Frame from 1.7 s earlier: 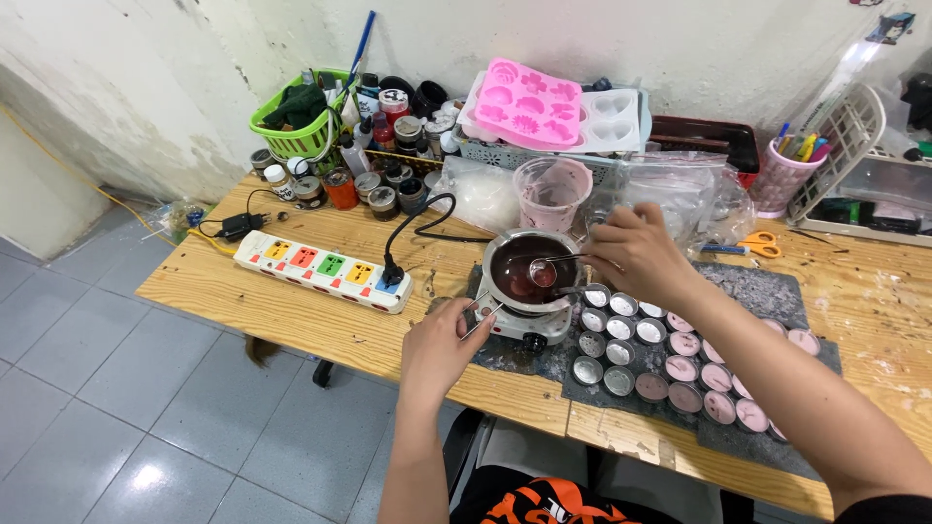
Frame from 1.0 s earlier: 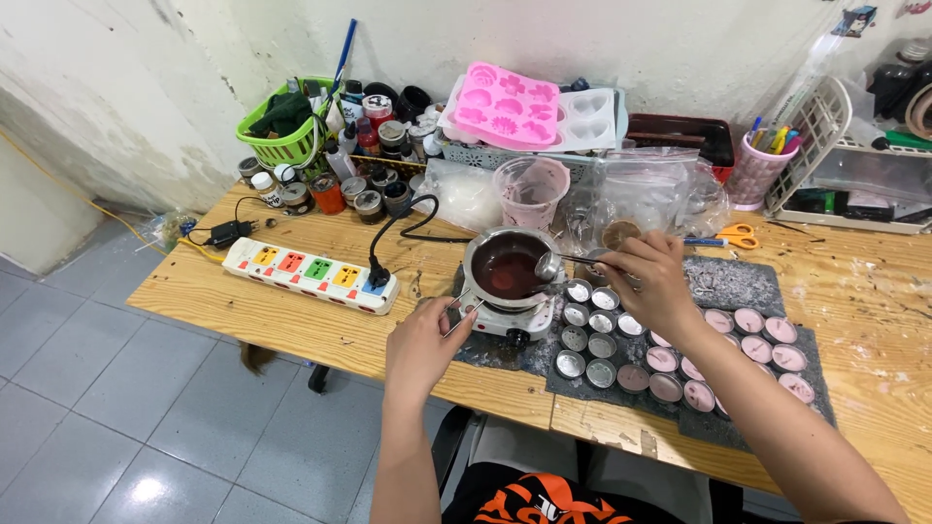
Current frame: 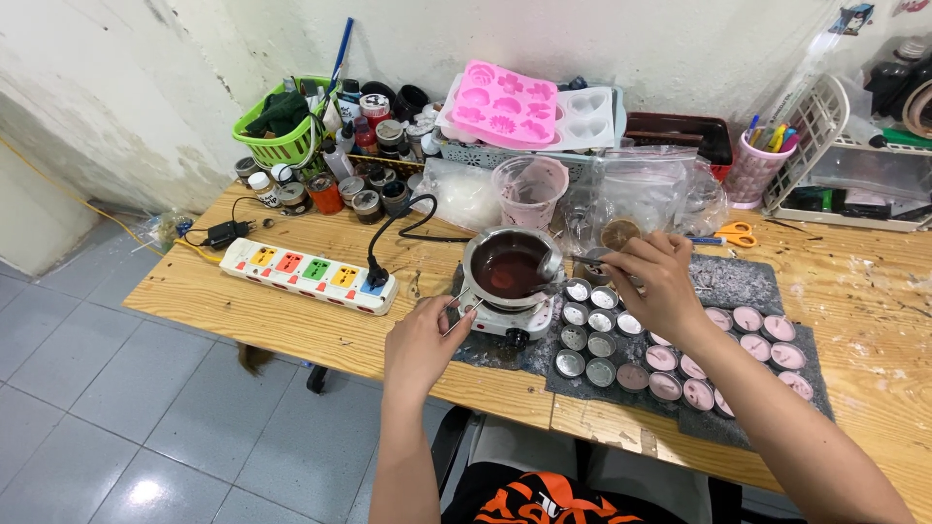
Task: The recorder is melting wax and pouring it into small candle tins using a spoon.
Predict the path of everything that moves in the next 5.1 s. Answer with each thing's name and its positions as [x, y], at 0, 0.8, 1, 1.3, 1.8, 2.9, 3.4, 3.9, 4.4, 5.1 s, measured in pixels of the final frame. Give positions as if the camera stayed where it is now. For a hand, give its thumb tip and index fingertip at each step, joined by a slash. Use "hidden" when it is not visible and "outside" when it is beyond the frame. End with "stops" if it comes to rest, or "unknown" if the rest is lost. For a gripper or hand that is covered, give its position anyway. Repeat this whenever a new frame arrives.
metal spoon: [542, 288] [542, 288] [542, 288] [542, 288] [542, 288] [526, 257] [517, 255] [531, 253] [528, 248] [520, 250]
metal tweezers: [585, 261] [667, 311] [657, 304] [661, 313] [615, 332] [601, 342] stops
empty aluminium tealight tin: [549, 265] [634, 319] [633, 298] [632, 297] [632, 297] hidden hidden hidden hidden hidden
right hand: [606, 271]/[605, 263] [693, 327]/[661, 310] [666, 345]/[653, 335] [682, 332]/[664, 325] [604, 333]/[624, 329] [554, 258]/[549, 250] [538, 267]/[530, 257] [553, 255]/[551, 250] [553, 245]/[552, 242] [559, 241]/[554, 239]

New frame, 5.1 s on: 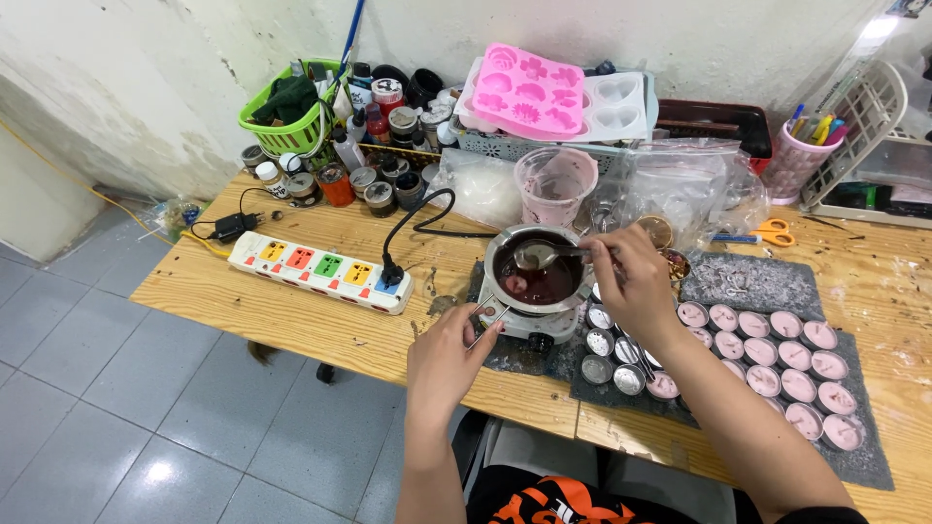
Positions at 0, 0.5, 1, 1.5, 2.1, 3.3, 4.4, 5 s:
metal spoon: [549, 255] [553, 271] [566, 270] [554, 271] [568, 250] [577, 275] [577, 301] [577, 301]
metal tweezers: [641, 360] [641, 360] [641, 360] [641, 360] [641, 360] [641, 360] [636, 356] [661, 263]
right hand: [593, 246]/[587, 244] [579, 268]/[577, 263] [593, 255]/[585, 258] [606, 248]/[593, 250] [614, 249]/[605, 240] [604, 274]/[605, 271] [618, 335]/[644, 335] [671, 240]/[662, 251]

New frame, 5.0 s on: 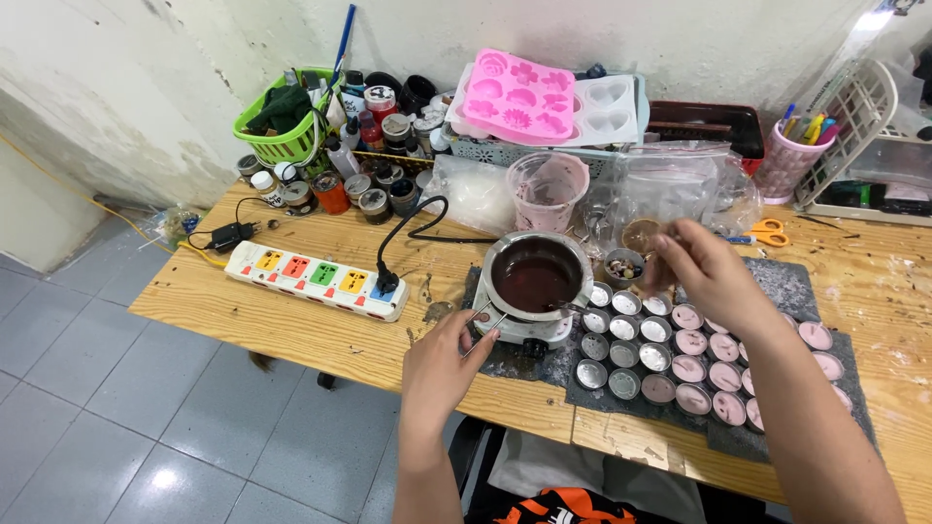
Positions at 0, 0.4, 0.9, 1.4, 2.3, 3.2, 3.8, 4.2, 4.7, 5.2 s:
metal tweezers: [651, 265] [544, 271] [537, 266] [571, 250] [730, 252] [774, 290] [723, 361] [718, 366] [672, 279] [601, 283]
pink tealight candle in tin: [658, 389] [658, 389] [658, 389] [658, 389] [658, 389] [658, 389] [658, 389] [658, 389] [597, 275] [546, 280]
right hand: [661, 242]/[652, 253] [567, 278]/[568, 265] [541, 271]/[547, 266] [599, 250]/[601, 249] [730, 258]/[739, 259] [776, 299]/[792, 293] [718, 359]/[728, 348] [711, 367]/[722, 356] [674, 280]/[689, 271] [603, 292]/[608, 277]

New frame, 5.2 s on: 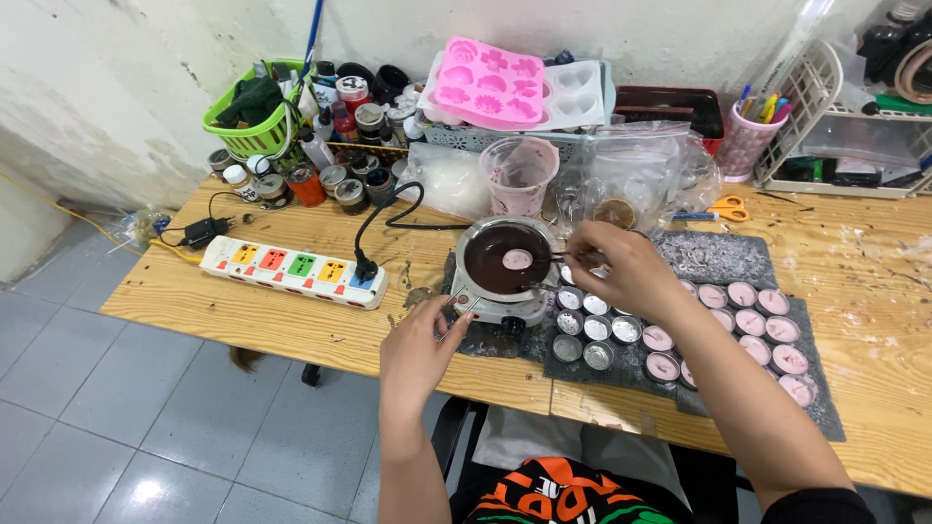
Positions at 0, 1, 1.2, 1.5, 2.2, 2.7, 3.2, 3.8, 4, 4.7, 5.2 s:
metal spoon: [539, 285] [534, 291] [533, 266] [530, 255] [535, 226] [530, 244] [524, 253] [515, 269] [511, 254] stops
metal tweezers: [568, 258] hidden hidden hidden [618, 303] hidden hidden hidden hidden hidden hidden
right hand: [572, 267]/[576, 253] [538, 300]/[532, 285] [547, 245]/[538, 248] [564, 229]/[554, 229] [578, 218]/[569, 217] [556, 245]/[553, 235] [552, 250]/[546, 243] [539, 262]/[534, 254] [541, 266]/[530, 252] [544, 263]/[534, 254] [541, 266]/[536, 257]

